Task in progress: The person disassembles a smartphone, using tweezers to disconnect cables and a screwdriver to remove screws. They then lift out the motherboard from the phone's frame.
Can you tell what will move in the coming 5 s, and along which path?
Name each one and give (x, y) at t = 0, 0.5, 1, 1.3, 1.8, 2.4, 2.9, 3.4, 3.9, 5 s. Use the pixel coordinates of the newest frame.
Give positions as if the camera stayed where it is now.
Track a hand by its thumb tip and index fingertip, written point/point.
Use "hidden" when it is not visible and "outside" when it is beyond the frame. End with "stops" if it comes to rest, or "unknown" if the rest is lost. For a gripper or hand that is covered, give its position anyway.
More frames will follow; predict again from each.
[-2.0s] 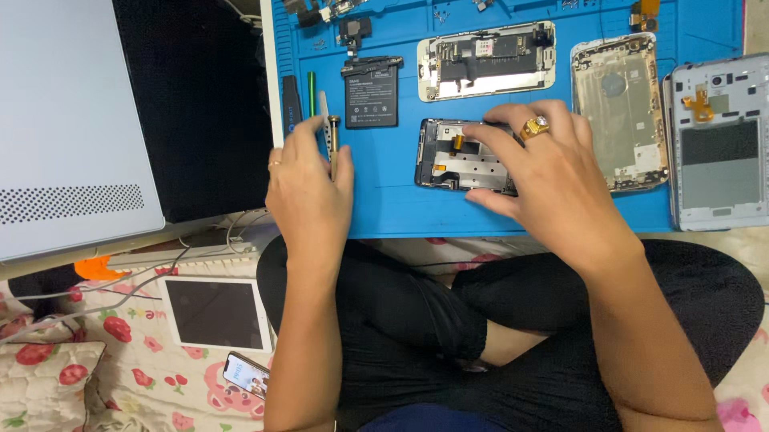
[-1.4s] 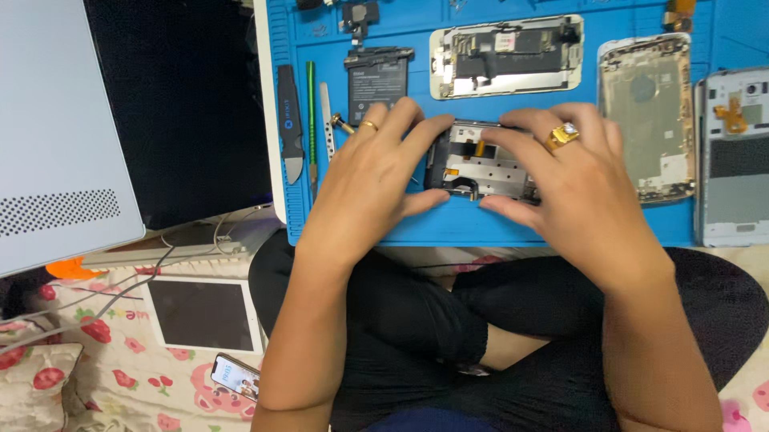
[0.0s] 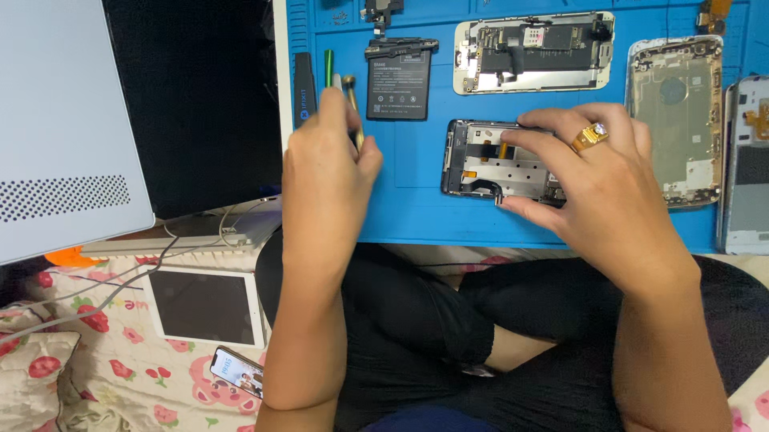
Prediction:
black phone frame with silver midplate: (520, 161) (521, 162) (520, 163) (519, 167) (521, 168) (518, 176) (520, 175) (532, 175) (513, 177) (511, 170)
gold precision screwdriver: (357, 120) (348, 80) (357, 117) stops
black plastic speaker module: (455, 156) (455, 156) (455, 156) (452, 165) (454, 167) (450, 173) (452, 170) (419, 123) (392, 77) (403, 82)
left hand: (361, 150)/(353, 136) (369, 137)/(365, 124) (460, 207)/(466, 129) (462, 215)/(460, 141) (459, 214)/(463, 142) (464, 217)/(460, 149) (461, 207)/(472, 140) (432, 164)/(436, 87) (370, 90)/(382, 81) (387, 118)/(394, 107)
right hand: (506, 215)/(507, 141) (505, 215)/(507, 140) (506, 213)/(507, 141) (510, 216)/(504, 150) (511, 206)/(512, 156) (516, 216)/(507, 163) (510, 212)/(517, 160) (517, 213)/(537, 156) (504, 218)/(505, 167) (515, 213)/(505, 165)

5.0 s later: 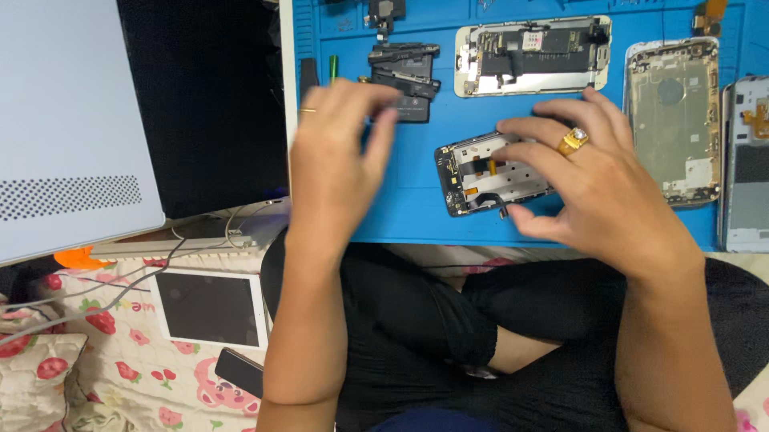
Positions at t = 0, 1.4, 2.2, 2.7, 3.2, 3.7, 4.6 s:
black flex ribbon cable: (491, 198) (487, 192) (488, 208) (548, 216) (678, 186) outside hidden
left hand: (390, 116)/(396, 105) (457, 209)/(448, 211) (470, 220)/(459, 211) (505, 223)/(502, 219) (535, 155)/(516, 175) outside (332, 106)/(341, 96)
right hand: (516, 209)/(505, 162) (485, 219)/(496, 155) (495, 207)/(526, 203) (531, 197)/(565, 220) (591, 196)/(606, 212) (614, 133)/(613, 119) (482, 216)/(487, 135)

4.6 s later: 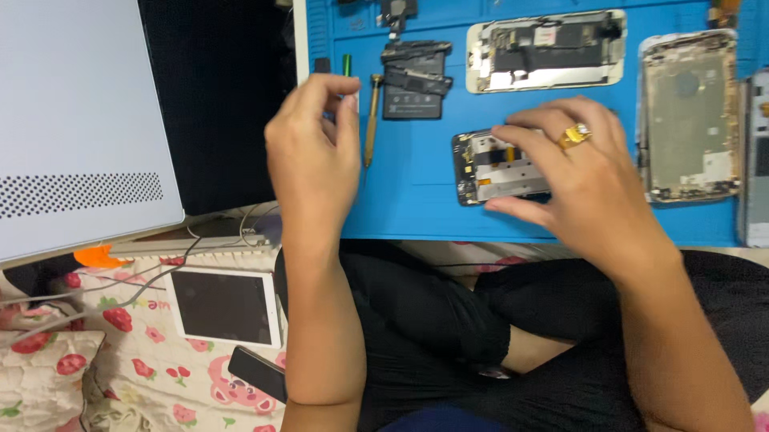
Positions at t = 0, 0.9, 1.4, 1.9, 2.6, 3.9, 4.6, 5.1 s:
black phone frame with silver midplate: (529, 162) (546, 164) (545, 167) (546, 179) (549, 179) (549, 174) (554, 170) (554, 169)
black iFixit pry blade: (322, 67) (327, 110) (339, 76) (402, 103) (401, 110) (412, 116) (418, 118) (422, 122)
left hand: (348, 107)/(356, 97) (336, 115)/(308, 79) (349, 86)/(317, 76) (432, 111)/(392, 88) (428, 111)/(384, 97) (441, 121)/(398, 97) (441, 122)/(405, 96) (448, 128)/(413, 100)
right hand: (492, 217)/(499, 136) (493, 221)/(501, 141) (496, 220)/(498, 137) (494, 242)/(491, 147) (487, 235)/(501, 135) (481, 228)/(506, 127) (485, 222)/(513, 125) (484, 217)/(514, 123)

